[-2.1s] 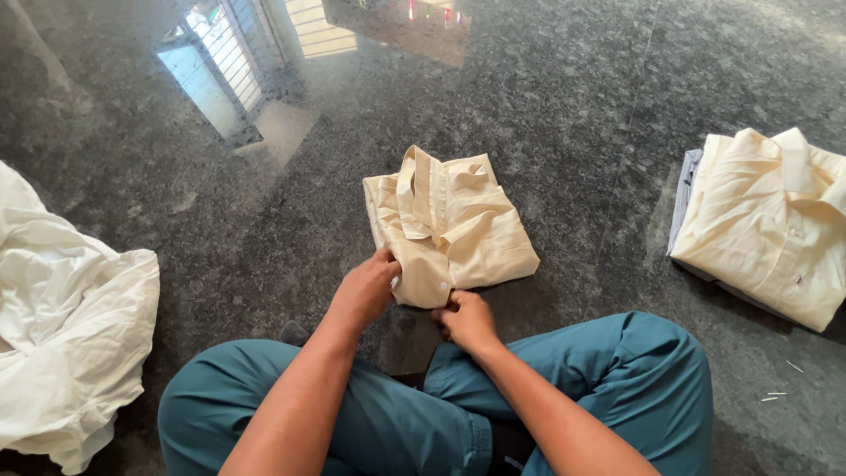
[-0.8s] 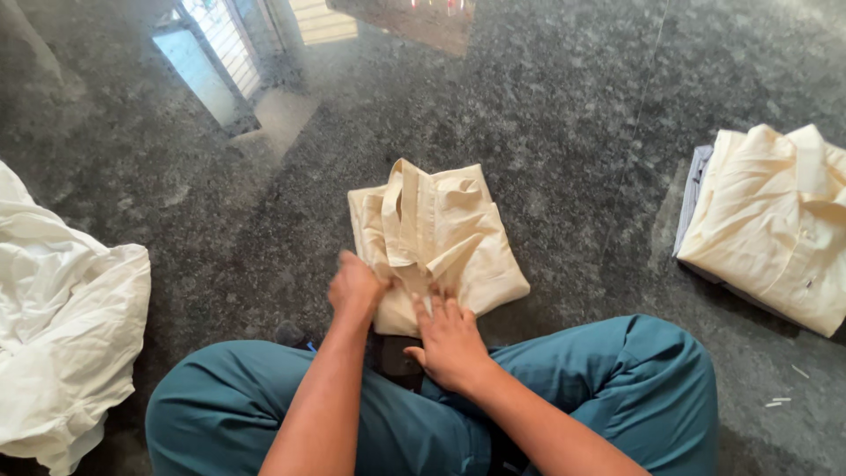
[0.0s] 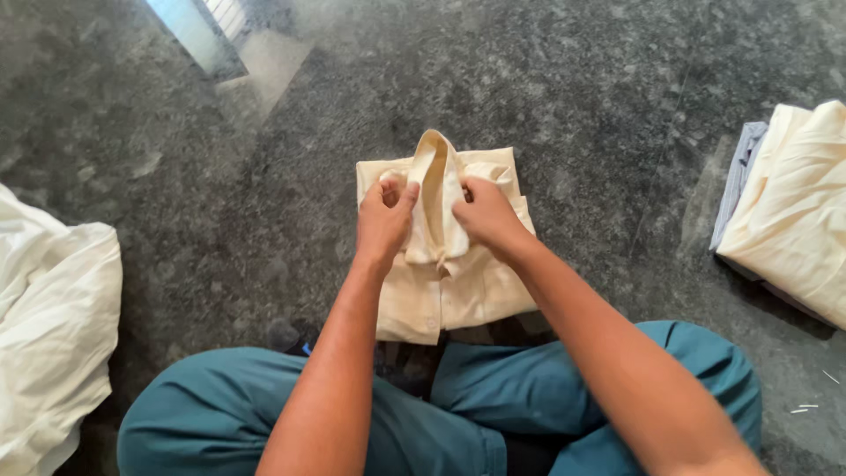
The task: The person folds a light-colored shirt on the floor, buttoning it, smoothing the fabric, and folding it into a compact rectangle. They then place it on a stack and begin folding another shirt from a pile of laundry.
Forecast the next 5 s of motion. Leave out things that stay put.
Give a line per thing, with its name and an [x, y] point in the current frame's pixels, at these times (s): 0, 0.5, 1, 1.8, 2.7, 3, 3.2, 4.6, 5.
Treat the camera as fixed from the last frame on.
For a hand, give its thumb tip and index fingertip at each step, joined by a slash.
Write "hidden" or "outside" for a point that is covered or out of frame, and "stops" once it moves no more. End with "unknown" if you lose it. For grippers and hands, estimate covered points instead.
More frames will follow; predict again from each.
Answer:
left hand: [414, 188]/[396, 183] [420, 175]/[425, 195] [401, 175]/[415, 182] [432, 185]/[416, 177] [392, 174]/[384, 155] [407, 212]/[432, 207] [421, 233]/[435, 237] [424, 329]/[421, 335] [430, 319]/[425, 325]
right hand: [456, 210]/[445, 201] [482, 169]/[459, 183] [469, 180]/[460, 181] [488, 172]/[473, 187] [472, 187]/[480, 169] [468, 243]/[445, 227] [458, 237]/[460, 234] [445, 333]/[466, 337] [455, 333]/[463, 339]

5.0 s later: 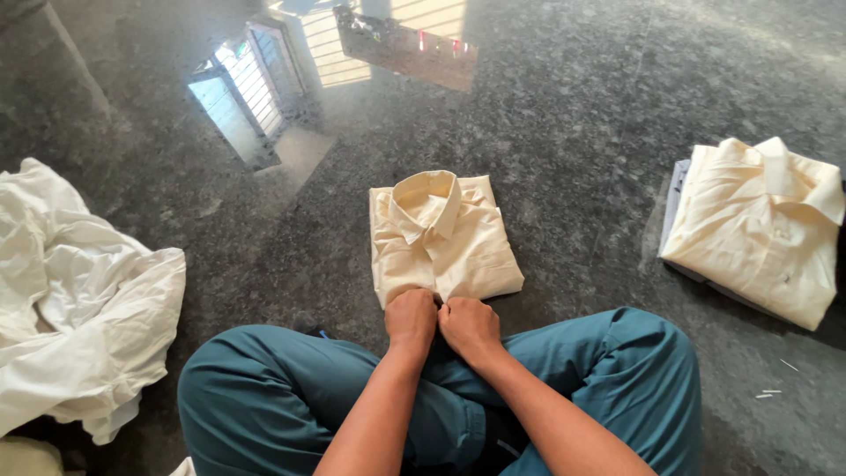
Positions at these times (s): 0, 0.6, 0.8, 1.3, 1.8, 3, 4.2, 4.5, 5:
cream collared shirt: [443, 241] [443, 247] [442, 248] [443, 242] [446, 241] [433, 235] [702, 214] outside [792, 175]
left hand: [427, 301]/[424, 308] [437, 300]/[426, 313] [449, 295]/[435, 290] [432, 298]/[436, 280] [433, 300]/[440, 282] [372, 218]/[376, 217] [646, 199]/[646, 179] [820, 134]/[819, 118] [662, 231]/[653, 231]
right hand: [444, 306]/[452, 315] [438, 325]/[441, 326] [450, 327]/[447, 324] [490, 209]/[488, 194] [498, 181]/[507, 193] [439, 234]/[448, 201] [766, 230]/[785, 206] outside [808, 195]/outside

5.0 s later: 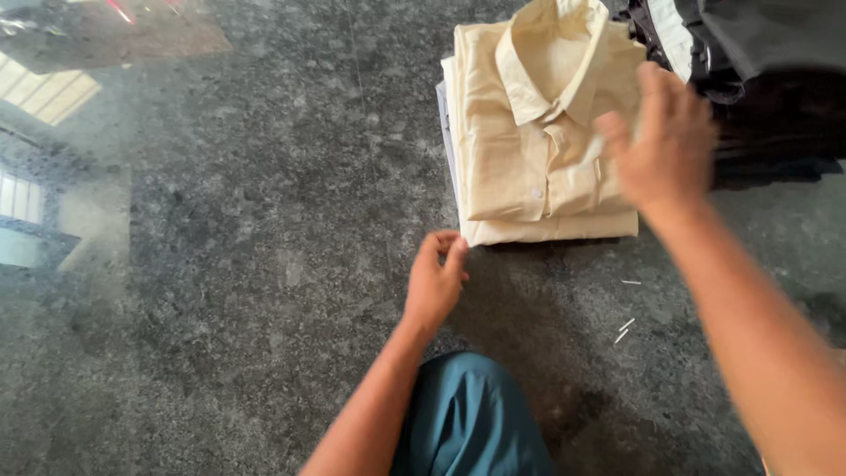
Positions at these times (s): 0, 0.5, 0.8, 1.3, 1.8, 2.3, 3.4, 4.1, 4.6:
left hand: [465, 241]/[461, 235] [384, 348]/[386, 325] outside outside outside outside outside outside unknown
right hand: [604, 117]/[647, 69] [373, 248]/[398, 169] outside/[92, 462] outside outside outside outside outside outside

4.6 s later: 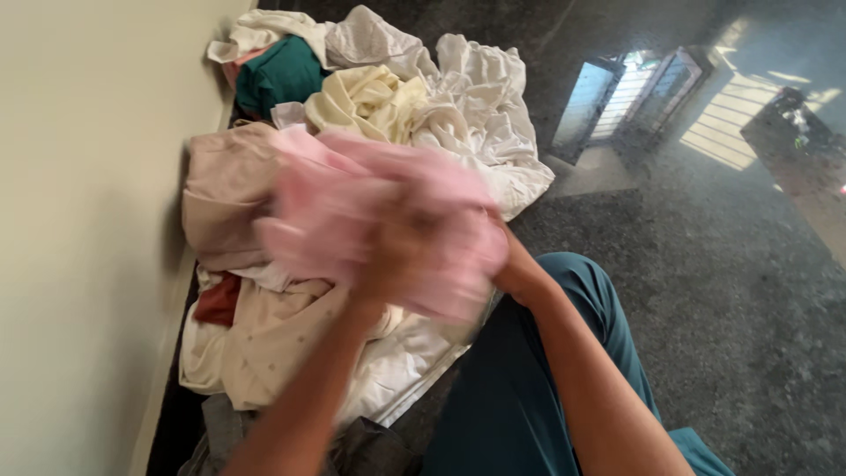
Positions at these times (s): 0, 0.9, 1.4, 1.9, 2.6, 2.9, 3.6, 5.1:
beige patterned shirt: [275, 344] [260, 300] [403, 110] [764, 310] outside outside outside outside
pink garment: [377, 218] [434, 190] [568, 196] [541, 200] [408, 220] [413, 248] hidden hidden
pale yellow shirt: [368, 108] [356, 96] [367, 100] [380, 105] [380, 105] [380, 105] hidden hidden
left hand: [430, 214]/[420, 194] [220, 283]/[228, 274] [297, 27]/[294, 27] outside [494, 291]/[492, 295] [506, 278]/[494, 279] outside outside
right hand: [470, 242]/[464, 226] [464, 223]/[468, 201] [467, 228]/[469, 217] [662, 244]/[639, 240] outside outside outside outside

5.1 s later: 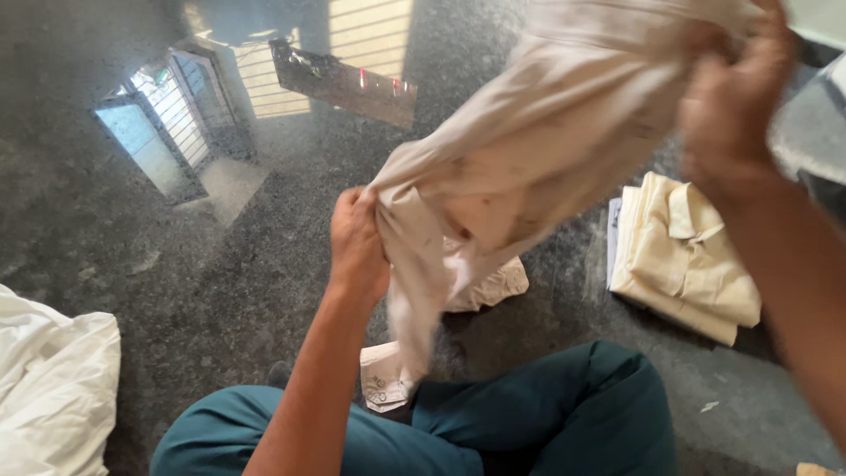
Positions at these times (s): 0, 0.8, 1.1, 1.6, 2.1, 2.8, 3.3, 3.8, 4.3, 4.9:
beige patterned shirt: [529, 159] [389, 256] [382, 272] [396, 288] [406, 304] [396, 310] [405, 309] [377, 201] [329, 178] [426, 252]
left hand: [375, 188]/[387, 193] [234, 290]/[224, 282] [229, 309]/[194, 296] [243, 312]/[235, 308] [227, 247]/[214, 256] [227, 295]/[214, 284] [280, 266]/[257, 238] [230, 158]/[221, 172] [286, 272]/[273, 241] [298, 295]/[283, 304]
right hand: [689, 39]/outside [381, 89]/[337, 62] [459, 282]/[459, 250] [545, 308]/[545, 299] [528, 304]/[536, 294] [541, 351]/[538, 353] [498, 271]/[508, 251] [537, 127]/[541, 132] [441, 222]/[459, 199] [567, 332]/[580, 338]

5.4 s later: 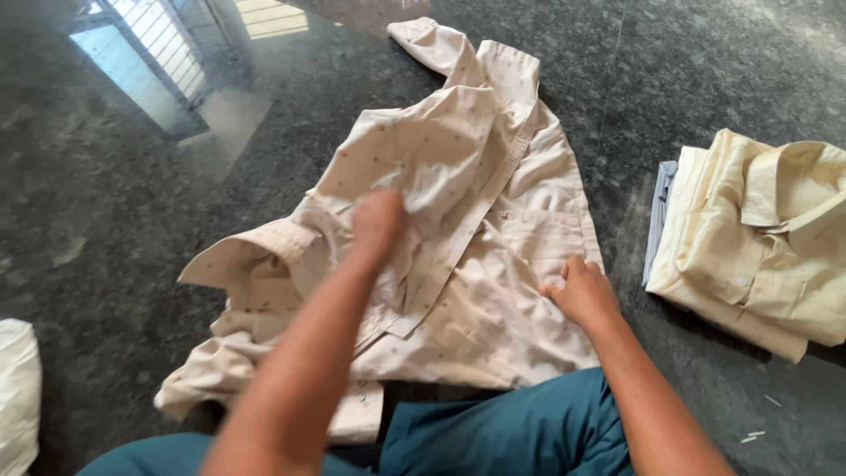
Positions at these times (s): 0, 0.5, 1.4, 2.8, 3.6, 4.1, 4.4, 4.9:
beige patterned shirt: [443, 245] [418, 228] [395, 240] [406, 236] [369, 222] [376, 235] [371, 245] [373, 268]
left hand: [398, 199]/[391, 199] [289, 164]/[274, 141] [238, 288]/[228, 270] [280, 147]/[255, 153] [273, 152]/[249, 169] [267, 158]/[241, 155] [266, 172]/[246, 162] [246, 250]/[222, 234]
right hand: [541, 286]/[567, 269] [552, 284]/[583, 268] [573, 267]/[590, 261] [585, 149]/[593, 137] [435, 111]/[442, 109] [536, 234]/[540, 216] [549, 255]/[551, 228] [553, 264]/[559, 259]

